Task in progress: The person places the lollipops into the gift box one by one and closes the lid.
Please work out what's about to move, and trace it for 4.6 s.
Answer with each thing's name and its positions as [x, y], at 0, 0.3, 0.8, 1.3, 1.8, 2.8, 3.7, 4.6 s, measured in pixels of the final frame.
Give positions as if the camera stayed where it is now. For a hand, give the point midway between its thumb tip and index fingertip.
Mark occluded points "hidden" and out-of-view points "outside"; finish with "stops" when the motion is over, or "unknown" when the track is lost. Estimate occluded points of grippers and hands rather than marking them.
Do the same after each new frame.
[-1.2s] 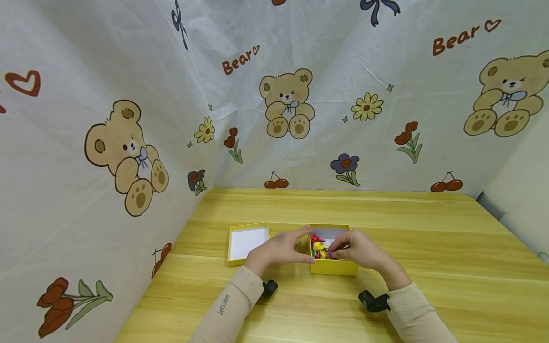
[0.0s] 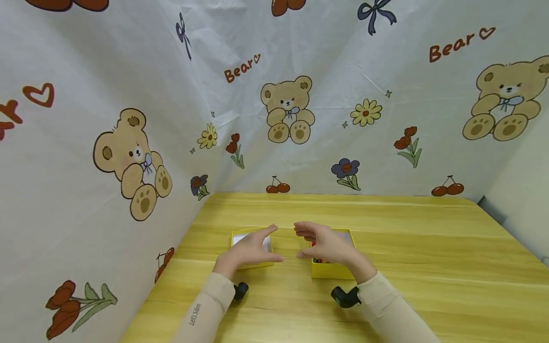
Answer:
yellow gift box lid: [250, 247] [250, 247] [253, 248] [253, 248] [252, 247] [274, 207] [311, 202] [332, 232]
left hand: [284, 242] [261, 239] [240, 247] [240, 250] [243, 245] [254, 197] [295, 201] [318, 247]
right hand: [298, 242] [282, 243] [274, 246] [274, 250] [274, 249] [298, 190] [336, 204] [356, 240]

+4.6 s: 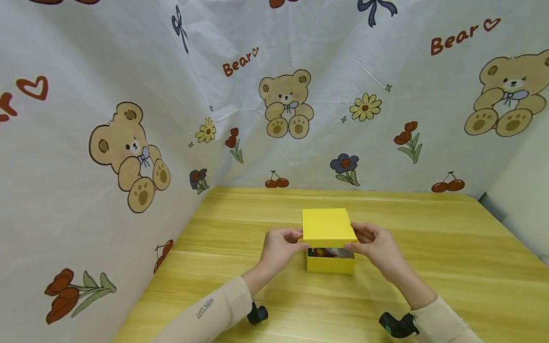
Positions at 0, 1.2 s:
left hand: [313, 241] [313, 254]
right hand: [352, 235] [355, 250]

